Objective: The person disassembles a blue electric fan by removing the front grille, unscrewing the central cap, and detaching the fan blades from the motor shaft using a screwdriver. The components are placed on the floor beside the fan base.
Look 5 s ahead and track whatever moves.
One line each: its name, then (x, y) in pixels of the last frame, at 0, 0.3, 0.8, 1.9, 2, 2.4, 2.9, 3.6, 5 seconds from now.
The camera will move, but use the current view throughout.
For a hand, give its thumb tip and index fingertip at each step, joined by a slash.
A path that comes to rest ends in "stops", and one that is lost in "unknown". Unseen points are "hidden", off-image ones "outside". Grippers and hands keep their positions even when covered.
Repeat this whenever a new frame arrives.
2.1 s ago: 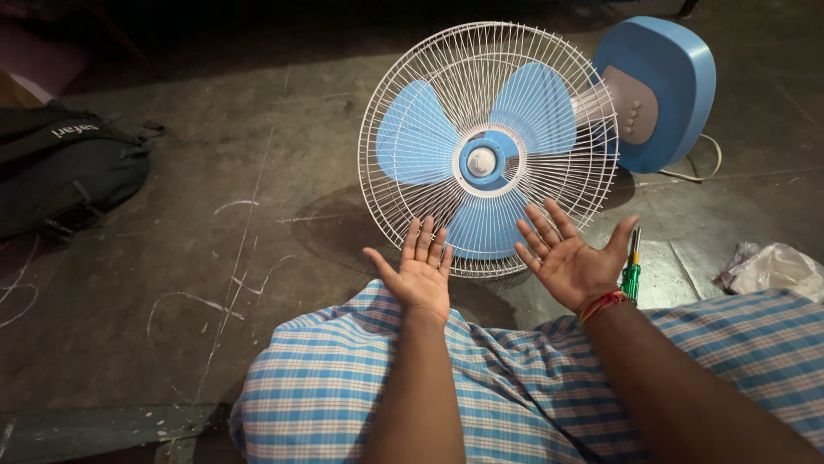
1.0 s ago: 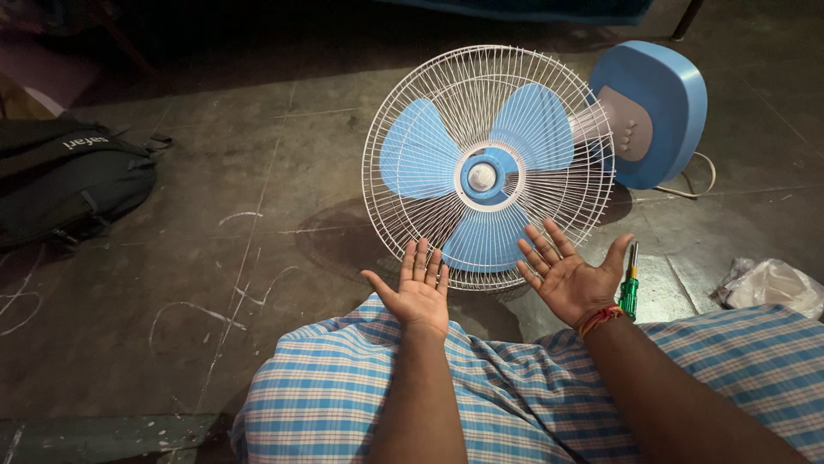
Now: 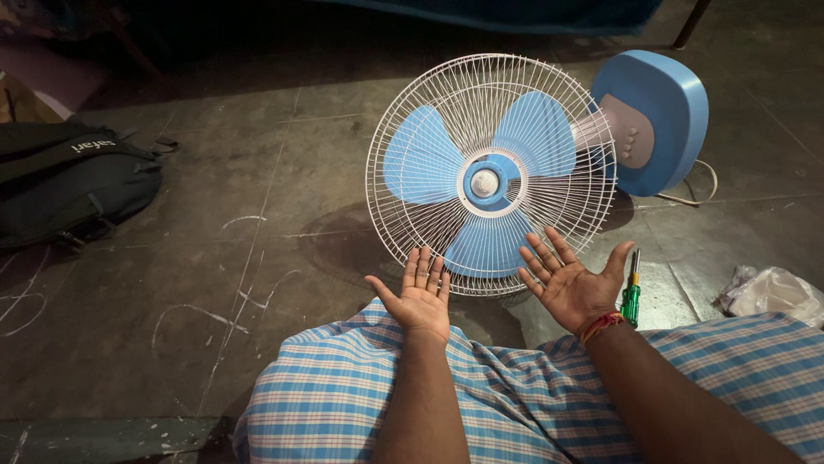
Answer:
left hand: (367, 282)/(417, 249) (366, 283)/(416, 250) (366, 284)/(417, 251) (365, 289)/(393, 268) (368, 286)/(396, 267) (368, 285)/(398, 265) (367, 285)/(397, 267) (384, 220)/(363, 232) (417, 214)/(367, 225)
right hand: (638, 243)/(547, 228) (637, 244)/(546, 229) (637, 245)/(546, 230) (647, 252)/(580, 241) (642, 247)/(594, 242) (621, 241)/(613, 242) (630, 243)/(593, 242) (625, 177)/(617, 187) (589, 191)/(611, 193)

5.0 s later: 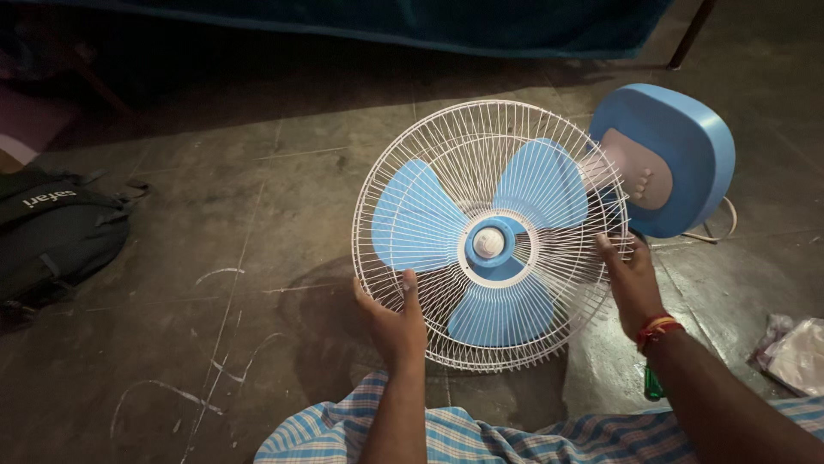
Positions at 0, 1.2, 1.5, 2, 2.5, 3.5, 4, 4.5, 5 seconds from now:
green and yellow screwdriver: (653, 382) (639, 249) (627, 240) (621, 243) (643, 245) (643, 246) (603, 267) (640, 253) (642, 255)
left hand: (410, 273)/(354, 282) (407, 278)/(357, 279) (420, 278)/(369, 284) (428, 280)/(372, 285) (426, 281)/(362, 285) (425, 280)/(371, 288) (433, 284)/(379, 292) (429, 282)/(374, 288) (442, 287)/(361, 285)
right hand: (600, 238)/(622, 237) (639, 249)/(645, 246) (623, 245)/(624, 241) (621, 247)/(616, 248) (639, 247)/(635, 249) (603, 250)/(640, 239) (574, 264)/(611, 234) (618, 243)/(617, 243) (592, 255)/(630, 237)

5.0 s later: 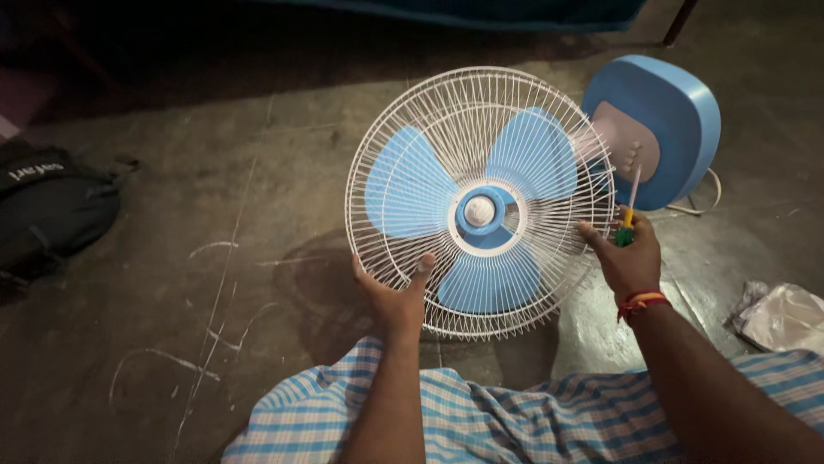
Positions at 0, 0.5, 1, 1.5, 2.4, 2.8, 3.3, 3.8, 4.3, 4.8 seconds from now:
white wire front grille: (487, 217) (486, 214) (487, 213) (482, 215) (481, 211) (482, 222) (486, 221) (486, 225) (493, 232) (437, 153)
green and yellow screwdriver: (627, 218) (588, 224) (623, 224) (616, 224) (614, 222) (605, 210) (542, 248) (627, 210) (498, 278) (450, 218)
left hand: (433, 257)/(353, 257) (430, 252)/(355, 261) (431, 253)/(359, 262) (424, 249)/(354, 259) (423, 248)/(354, 259) (424, 253)/(354, 262) (426, 252)/(352, 263) (425, 257)/(355, 263) (430, 259)/(358, 262) (316, 224)/(273, 235)
right hand: (581, 227)/(618, 210) (560, 225)/(587, 212) (588, 214)/(605, 231) (587, 216)/(600, 213) (585, 215)/(598, 216) (592, 213)/(600, 201) (531, 251)/(541, 220) (603, 207)/(607, 205) (484, 284)/(486, 263) (435, 230)/(442, 216)

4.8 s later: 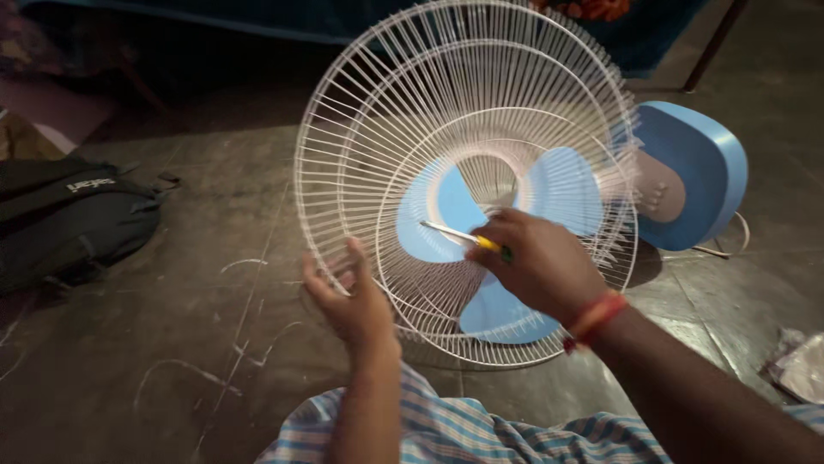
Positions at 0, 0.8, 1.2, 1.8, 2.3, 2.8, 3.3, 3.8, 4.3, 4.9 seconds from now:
white wire front grille: (474, 180) (278, 331) (271, 340) (269, 326) stops
green and yellow screwdriver: (484, 244) (279, 335) (320, 327) (636, 256) (637, 273) (653, 282) (561, 274) (541, 265) (547, 274) (543, 263)
white central cap: (508, 238) (508, 238) (508, 238) (508, 238) (508, 238) (508, 238) (513, 251) (504, 255) (512, 256) (513, 248)
left hand: (354, 243)/(311, 252) (198, 438)/(202, 452) (194, 427)/(177, 433) (419, 276)/(373, 272) (402, 309)/(389, 298) (422, 310)/(372, 305) (516, 276)/(508, 244) (503, 275)/(501, 249) (516, 274)/(507, 251) (491, 272)/(470, 267)
right hand: (469, 255)/(475, 241) (277, 349)/(284, 342) (313, 340)/(314, 332) (595, 261)/(619, 243) (613, 275)/(627, 276) (626, 283)/(655, 287) (533, 273)/(539, 265) (520, 270)/(515, 275) (524, 273)/(518, 281) (516, 264)/(531, 244)

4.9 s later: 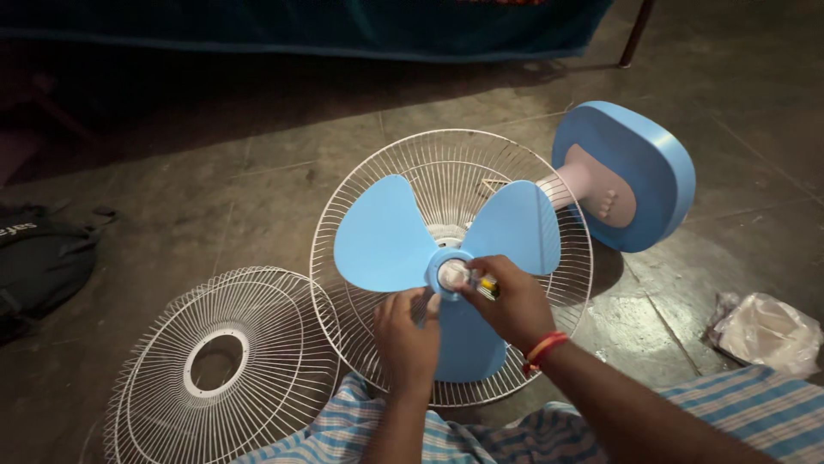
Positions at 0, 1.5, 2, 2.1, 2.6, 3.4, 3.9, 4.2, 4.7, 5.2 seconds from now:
green and yellow screwdriver: (485, 284) (459, 278) (459, 280) (470, 279) (473, 266) (473, 275) (485, 286) (487, 294) (523, 261) (523, 242)
left hand: (437, 297)/(417, 293) (449, 318)/(441, 315) (450, 318)/(443, 316) (452, 318)/(441, 313) (444, 315)/(439, 312) (450, 317)/(442, 312) (439, 308)/(447, 315) (449, 322)/(439, 322) (443, 315)/(421, 300) (462, 299)/(445, 278)
right hand: (459, 288)/(473, 265) (444, 288)/(453, 274) (453, 290)/(447, 275) (452, 288)/(462, 278) (451, 277)/(455, 258) (460, 284)/(460, 273) (462, 290)/(468, 267) (469, 295)/(483, 300) (504, 275)/(508, 259) (528, 248)/(531, 239)

